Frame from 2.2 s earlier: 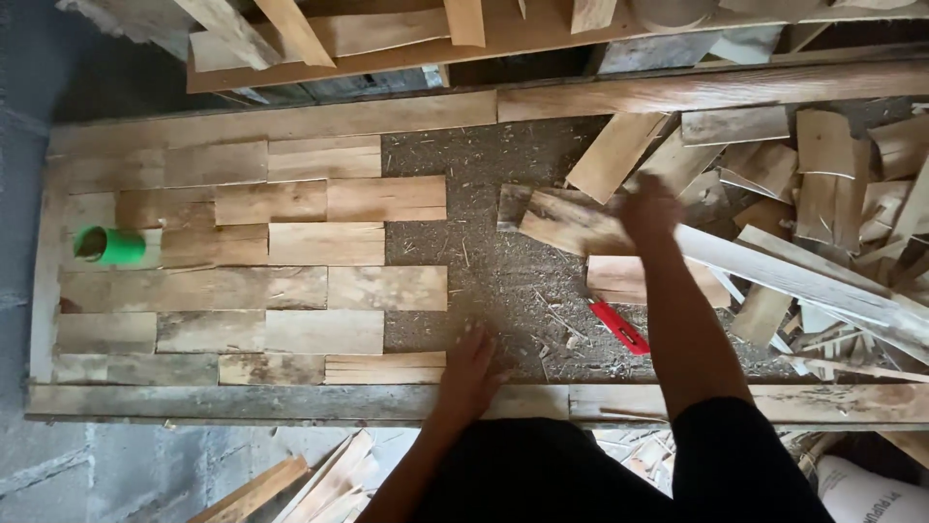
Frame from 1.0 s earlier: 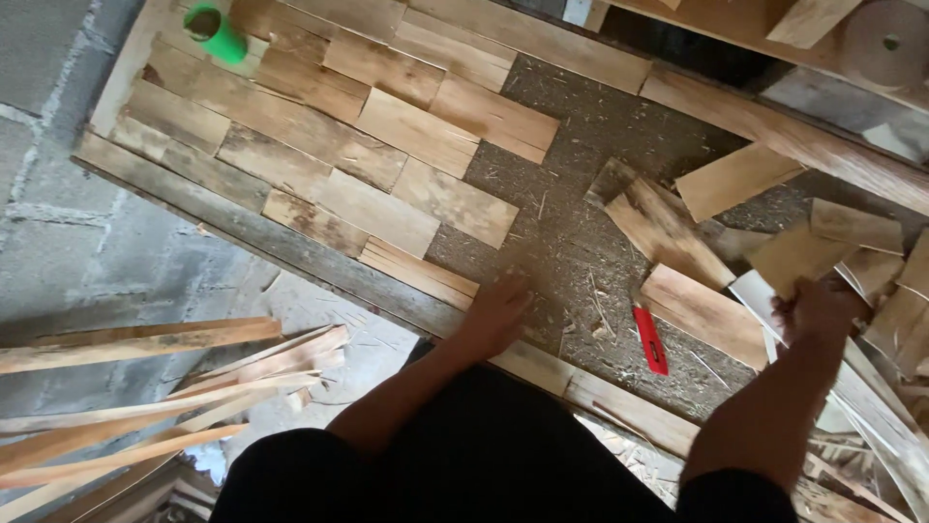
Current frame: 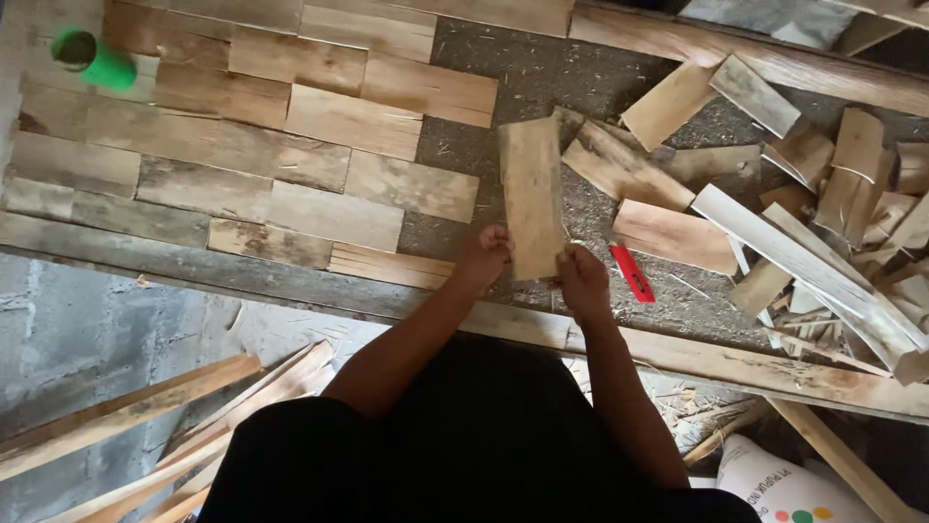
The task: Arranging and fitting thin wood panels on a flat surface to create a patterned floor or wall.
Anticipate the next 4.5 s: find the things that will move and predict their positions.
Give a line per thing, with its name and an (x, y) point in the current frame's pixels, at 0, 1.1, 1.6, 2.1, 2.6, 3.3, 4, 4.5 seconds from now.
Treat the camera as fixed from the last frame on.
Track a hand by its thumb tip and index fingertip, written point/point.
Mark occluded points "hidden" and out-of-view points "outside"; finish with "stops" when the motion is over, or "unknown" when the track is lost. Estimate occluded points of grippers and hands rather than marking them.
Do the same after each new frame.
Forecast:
light wood veneer panel: (533, 198) (472, 238) (472, 241) (466, 238) (465, 241) (463, 241) (515, 213) (537, 217)
left hand: (512, 246)/(514, 241) (392, 254)/(395, 247) (389, 288)/(370, 249) (389, 287)/(373, 250) (391, 290)/(377, 251) (387, 289)/(375, 251) (387, 292)/(375, 251) (474, 283)/(481, 256)
right hand: (561, 255)/(555, 254) (536, 257)/(545, 240) (527, 254)/(539, 241) (519, 255)/(530, 242) (518, 256)/(529, 243) (525, 254)/(531, 242) (556, 270)/(559, 263) (526, 278)/(530, 267)

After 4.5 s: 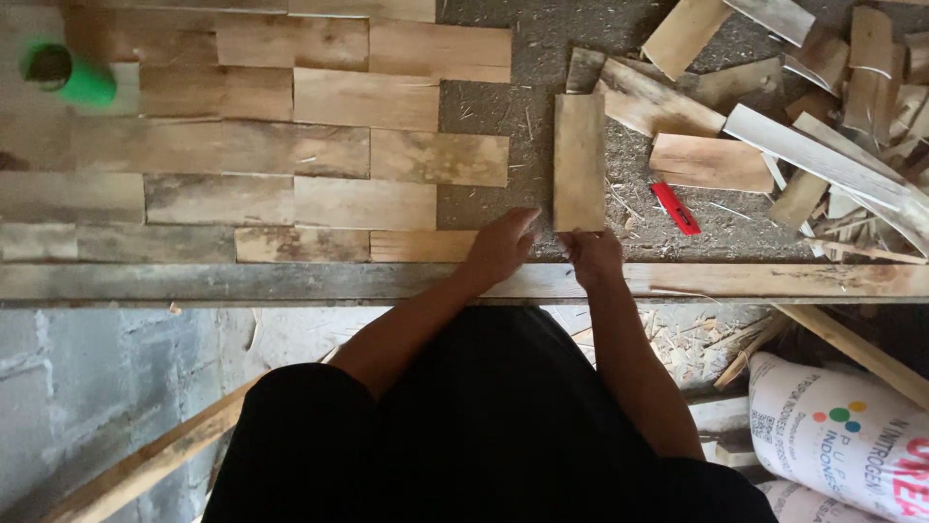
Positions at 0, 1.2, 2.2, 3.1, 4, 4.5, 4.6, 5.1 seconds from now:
light wood veneer panel: (579, 163) (565, 154) (588, 165) (583, 164) (552, 125) (527, 119) stops
left hand: (536, 238)/(538, 209) (546, 209)/(545, 201) (502, 203)/(504, 178) (508, 198)/(510, 177) (475, 151)/(465, 143) (472, 162)/(457, 130) (469, 167)/(454, 133) (466, 167)/(461, 129)
right hand: (574, 228)/(575, 217) (597, 210)/(589, 223) (658, 149)/(656, 142) (652, 144)/(650, 139) (623, 110)/(629, 101) (595, 98)/(599, 93) (594, 95)/(600, 87) (587, 98)/(596, 97)

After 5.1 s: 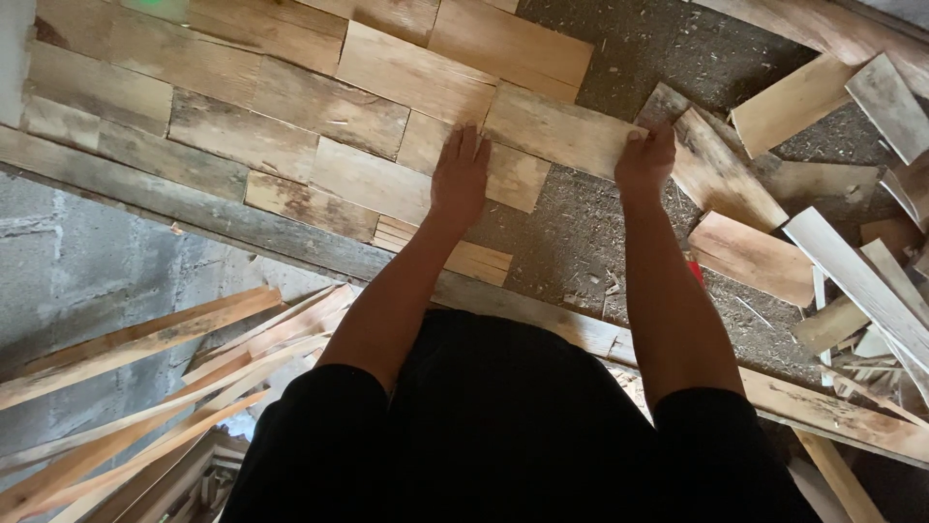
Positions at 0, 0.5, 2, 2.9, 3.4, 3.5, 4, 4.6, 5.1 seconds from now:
light wood veneer panel: (562, 131) (558, 132) (554, 128) (586, 213) (585, 206) (585, 204) (577, 201) stops
red utility knife: (695, 270) (695, 270) hidden (682, 268) (674, 268) (671, 266) (607, 175) (606, 156) (597, 191)
left hand: (477, 173)/(483, 133) (482, 173)/(481, 133) (479, 174)/(483, 130) (492, 179)/(492, 137) (555, 274)/(591, 249) (555, 263)/(588, 249) (551, 264)/(577, 246) (548, 263)/(570, 235) (546, 274)/(569, 237)
right hand: (637, 133)/(646, 136) (615, 143)/(640, 134) (574, 174)/(581, 117) (670, 289)/(701, 278) (673, 298)/(688, 288) (669, 298)/(683, 291) (602, 211)/(618, 174) (607, 196)/(610, 149) (596, 230)/(600, 186)

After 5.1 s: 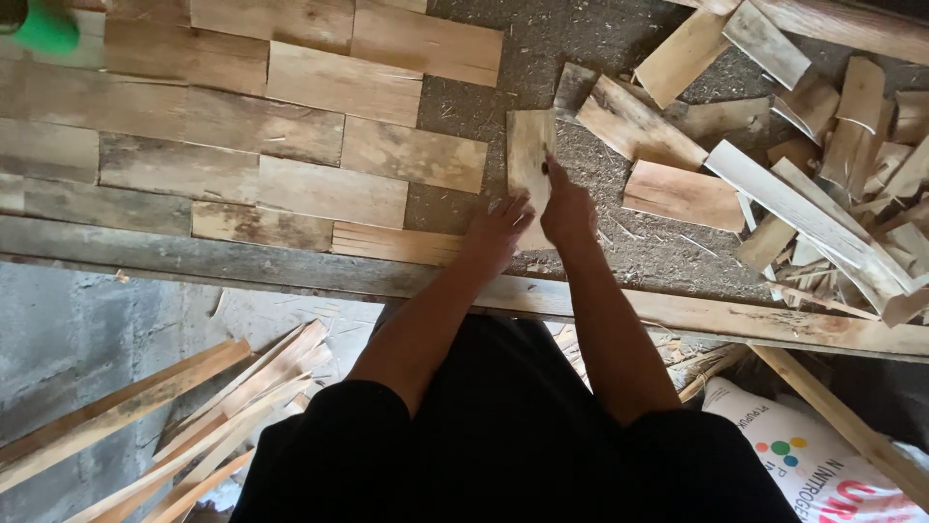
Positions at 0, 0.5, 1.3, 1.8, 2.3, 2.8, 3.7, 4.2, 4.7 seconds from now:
light wood veneer panel: (531, 177) (532, 182) (532, 184) (532, 183) (534, 181) (534, 183) (534, 166) (530, 158) (532, 156)
red utility knife: (547, 167) (550, 215) (553, 241) (537, 139) (538, 145) (537, 208) (565, 223) (544, 169) (544, 165)
left hand: (517, 252)/(531, 211) (512, 252)/(532, 214) (512, 255)/(532, 216) (513, 249)/(528, 203) (514, 245)/(524, 203) (512, 253)/(524, 213) (516, 234)/(526, 196) (516, 233)/(527, 191) (519, 231)/(528, 187)
right hand: (553, 197)/(548, 155) (559, 243)/(551, 205) (561, 273)/(558, 230) (541, 178)/(540, 131) (544, 172)/(541, 134) (544, 241)/(540, 199) (574, 260)/(578, 217) (547, 207)/(548, 161) (552, 207)/(549, 157)

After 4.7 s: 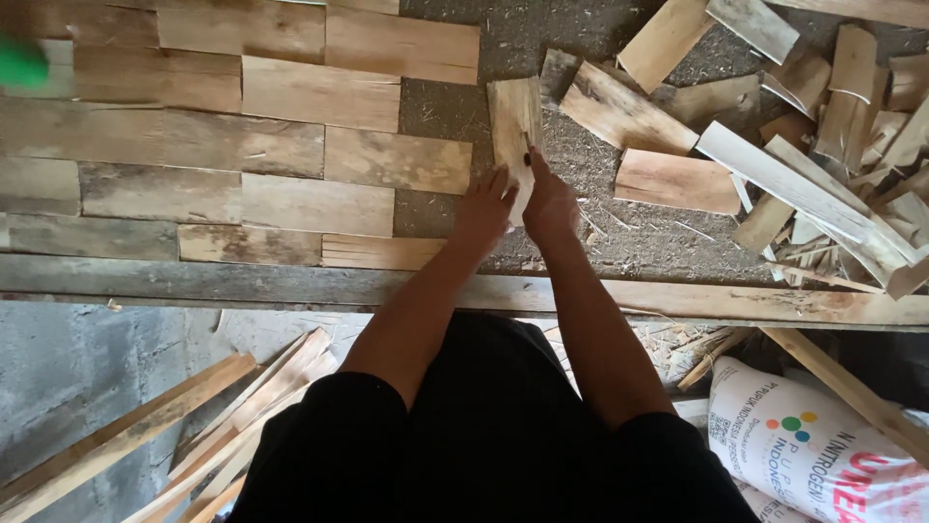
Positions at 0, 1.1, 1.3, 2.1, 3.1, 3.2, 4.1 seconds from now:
red utility knife: (528, 158) (541, 265) (548, 220) (541, 176) (537, 187) (537, 196) (541, 256)
right hand: (540, 200)/(534, 150) (552, 303)/(544, 259) (559, 255)/(552, 213) (549, 213)/(547, 162) (549, 221)/(539, 181) (550, 230)/(538, 189) (558, 298)/(552, 256)

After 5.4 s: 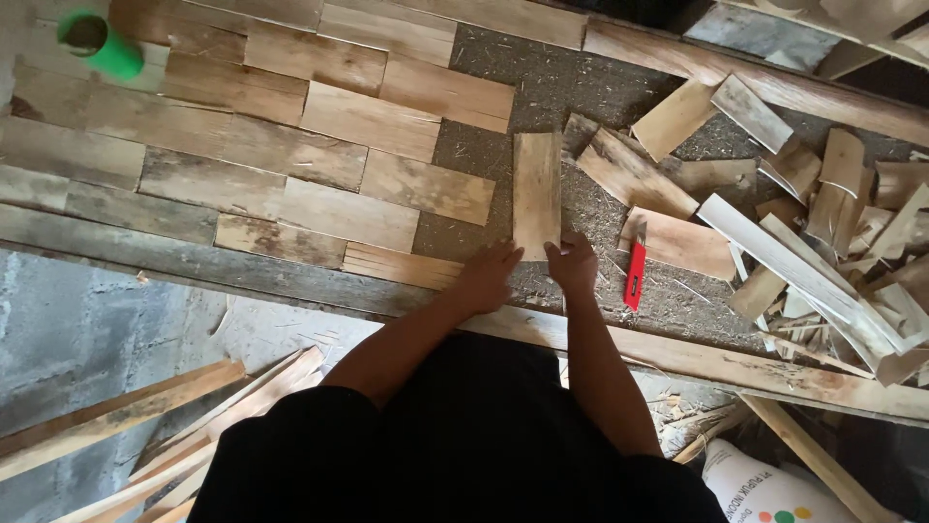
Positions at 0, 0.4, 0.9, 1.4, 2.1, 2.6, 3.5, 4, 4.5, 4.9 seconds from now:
light wood veneer panel: (537, 196) (540, 193) (433, 191) (366, 215) (360, 209) (375, 203) (494, 186) (513, 176) (500, 173) (501, 175)
small dark gray wood piece: (578, 135) (578, 135) (578, 135) (578, 135) (578, 154) (614, 147) (631, 142) stops
dark-stained tan wood panel: (634, 176) (634, 176) (634, 176) (634, 176) (647, 190) (659, 200) (649, 191) stops
left hand: (514, 294)/(519, 249) (522, 257)/(515, 227) (441, 216)/(438, 214) (378, 238)/(377, 239) (369, 229)/(370, 223) (383, 225)/(387, 224) (454, 195)/(454, 204) (417, 189)/(419, 178) (411, 212)/(419, 179) (420, 208)/(424, 178)
right hand: (548, 244)/(563, 238) (555, 244)/(558, 250) (526, 201)/(522, 196) (500, 171)/(497, 168) (584, 178)/(591, 169) (586, 171)/(587, 159) (549, 217)/(544, 218) (566, 203)/(560, 199) (554, 190)/(550, 187) (553, 193)/(550, 192)

